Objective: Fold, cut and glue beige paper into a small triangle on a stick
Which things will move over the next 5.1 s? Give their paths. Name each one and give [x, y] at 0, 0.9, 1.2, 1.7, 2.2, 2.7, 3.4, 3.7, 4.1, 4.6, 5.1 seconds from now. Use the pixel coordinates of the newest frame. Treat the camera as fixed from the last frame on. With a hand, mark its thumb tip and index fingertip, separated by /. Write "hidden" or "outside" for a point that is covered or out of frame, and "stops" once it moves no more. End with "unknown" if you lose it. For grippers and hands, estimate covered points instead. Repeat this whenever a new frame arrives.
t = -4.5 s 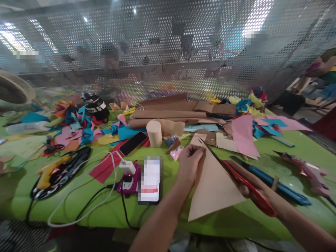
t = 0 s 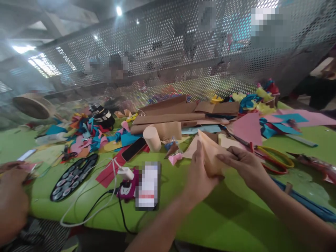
beige paper sheet: [212, 154] [206, 151] [206, 151] [218, 158] [226, 199] [222, 192] stops
left hand: [226, 179]/[205, 143] [201, 156]/[196, 151] [201, 155]/[195, 150] [204, 159]/[200, 153] [214, 220]/[209, 186] [202, 197]/[202, 203] [199, 194]/[198, 188] [199, 194]/[199, 193] [199, 194]/[200, 194] [198, 193]/[199, 194] [200, 192]/[202, 189]
right hand: [216, 154]/[231, 162] [219, 152]/[230, 160] [220, 152]/[228, 157] [248, 157]/[237, 144] [265, 215]/[237, 207] unknown

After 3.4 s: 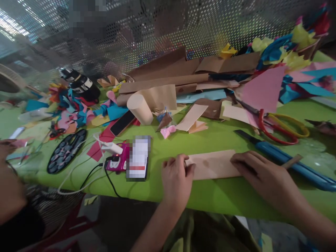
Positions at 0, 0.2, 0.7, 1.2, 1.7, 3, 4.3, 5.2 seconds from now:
beige paper sheet: [213, 165] [213, 165] [212, 165] [211, 165] [212, 165] [212, 162] [206, 178] [216, 184]
left hand: [189, 166]/[188, 161] [189, 166]/[189, 165] [189, 166]/[190, 166] [188, 165]/[189, 166] [190, 164]/[193, 162] [210, 204]/[213, 173] [204, 176]/[197, 159] [203, 198]/[207, 185]
right hand: [236, 162]/[230, 162] [238, 164]/[226, 159] [238, 163]/[226, 159] [237, 163]/[223, 158] [234, 163]/[224, 157] [228, 202]/[222, 176] [230, 201]/[221, 177] [237, 199]/[226, 195]

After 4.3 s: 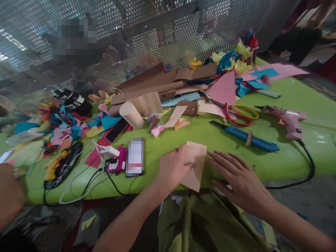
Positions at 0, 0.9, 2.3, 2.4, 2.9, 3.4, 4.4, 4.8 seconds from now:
beige paper sheet: [194, 165] [199, 164] [200, 170] [205, 169] [204, 169] [201, 157] [197, 157] [196, 157]
left hand: [192, 163]/[185, 150] [190, 177]/[191, 166] [192, 178]/[201, 175] [184, 175]/[193, 176] [183, 183]/[192, 179] [178, 160]/[180, 161] stops
right hand: [213, 178]/[203, 159] [216, 173]/[208, 172] [219, 166]/[200, 167] [224, 165]/[214, 167] [227, 173]/[213, 169] [219, 159]/[219, 157] [216, 159]/[210, 157] [217, 158]/[210, 156]

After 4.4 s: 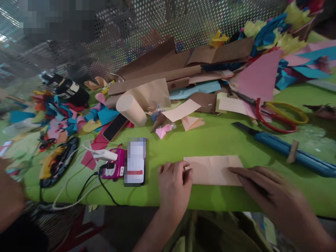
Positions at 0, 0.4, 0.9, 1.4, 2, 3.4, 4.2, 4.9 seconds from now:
beige paper sheet: [213, 170] [212, 169] [211, 169] [213, 168] [213, 167] [215, 172] [223, 141] [193, 109]
left hand: [187, 170]/[188, 168] [186, 169]/[188, 168] [185, 169]/[189, 167] [198, 178]/[205, 172] [212, 206]/[213, 179] [192, 207]/[194, 181] [204, 173]/[205, 149] [186, 119]/[185, 117]
right hand: [242, 178]/[230, 171] [242, 176]/[230, 169] [241, 174]/[229, 166] [238, 174]/[228, 166] [228, 198]/[217, 180] [265, 212]/[254, 187] [235, 137]/[233, 134] [208, 137]/[202, 123]

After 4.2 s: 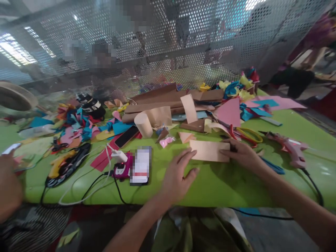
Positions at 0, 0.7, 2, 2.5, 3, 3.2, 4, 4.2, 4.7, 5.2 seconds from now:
beige paper sheet: [209, 150] [188, 127] [198, 139] [197, 139] [197, 133] [198, 131] [202, 129] [201, 128] [200, 130] [204, 130]
left hand: [196, 169]/[196, 153] [184, 133]/[183, 132] [189, 143]/[188, 139] [187, 142]/[187, 139] [189, 136]/[191, 139] [200, 147]/[196, 138] [197, 141]/[194, 140] [194, 137]/[193, 138] [191, 137]/[186, 134] [195, 141]/[201, 130]
right hand: [218, 149]/[218, 147] [199, 145]/[194, 135] [209, 130]/[207, 118] [213, 135]/[208, 129] [210, 128]/[214, 129] [210, 127]/[216, 127] [200, 137]/[201, 138] [201, 137]/[201, 139] [210, 127]/[212, 134] [213, 127]/[215, 129]

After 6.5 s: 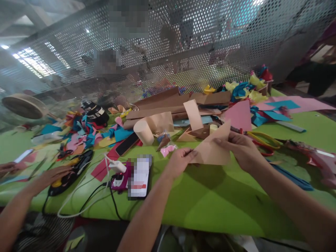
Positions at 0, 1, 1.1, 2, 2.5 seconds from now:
beige paper sheet: [214, 149] [206, 144] [207, 144] [211, 147] [212, 147]
left hand: [202, 152]/[201, 156] [192, 148]/[194, 148] [192, 148]/[195, 150] [194, 149]/[198, 148] [197, 147]/[201, 151]
right hand: [214, 139]/[212, 140] [206, 148]/[205, 150] [205, 149]/[205, 151] [203, 152]/[208, 156] [202, 152]/[205, 157]

